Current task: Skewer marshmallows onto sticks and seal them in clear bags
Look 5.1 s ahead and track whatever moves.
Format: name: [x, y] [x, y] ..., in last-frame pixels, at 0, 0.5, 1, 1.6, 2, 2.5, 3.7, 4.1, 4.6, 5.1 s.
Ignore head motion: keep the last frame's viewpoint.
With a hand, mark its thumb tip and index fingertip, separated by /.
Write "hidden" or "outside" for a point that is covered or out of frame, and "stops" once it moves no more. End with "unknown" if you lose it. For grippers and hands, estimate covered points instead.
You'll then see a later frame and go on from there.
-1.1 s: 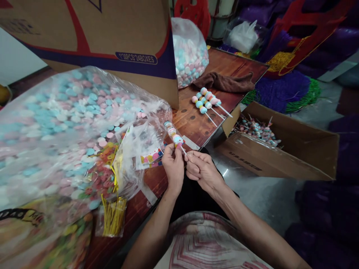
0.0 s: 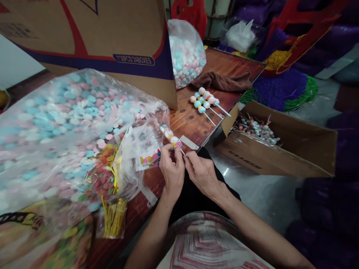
marshmallow skewer in clear printed bag: [172, 138] [180, 138] [168, 141] [164, 143] [126, 159] [71, 181] [144, 148] [163, 145] [162, 142] [171, 138]
gold twist tie: hidden hidden hidden hidden hidden hidden [139, 162] [159, 163] [164, 157] [176, 158]
left hand: [178, 148]/[176, 148] [180, 152]/[178, 152] [181, 143]/[185, 145] [176, 155]/[183, 157] [122, 174]/[133, 177] [81, 189]/[88, 195] [141, 161]/[144, 168] [161, 159]/[159, 162] [164, 156]/[163, 157] [173, 153]/[170, 155]
right hand: [186, 158]/[186, 165] [190, 155]/[185, 157] [186, 162]/[183, 167] [175, 157]/[182, 167] [139, 181]/[147, 191] [116, 151]/[118, 155] [144, 163]/[152, 165] [161, 158]/[162, 160] [166, 154]/[168, 159] [175, 157]/[170, 162]

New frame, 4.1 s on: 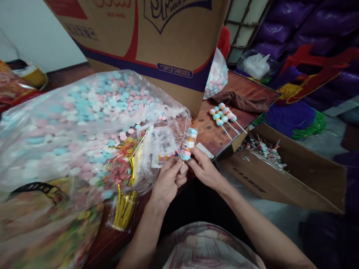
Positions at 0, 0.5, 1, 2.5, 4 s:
marshmallow skewer in clear printed bag: [188, 146] [186, 143] [196, 141] hidden hidden
gold twist tie: [183, 161] [185, 157] [199, 160] hidden hidden
empty clear printed bag: hidden hidden hidden [170, 144] [199, 152]
left hand: [186, 158]/[181, 161] [187, 156]/[184, 157] [195, 155]/[191, 157] [164, 150]/[165, 142] [203, 147]/[201, 150]
right hand: [185, 157]/[186, 159] [189, 155]/[190, 160] [198, 159]/[192, 162] [211, 155]/[206, 157] [212, 148]/[211, 162]

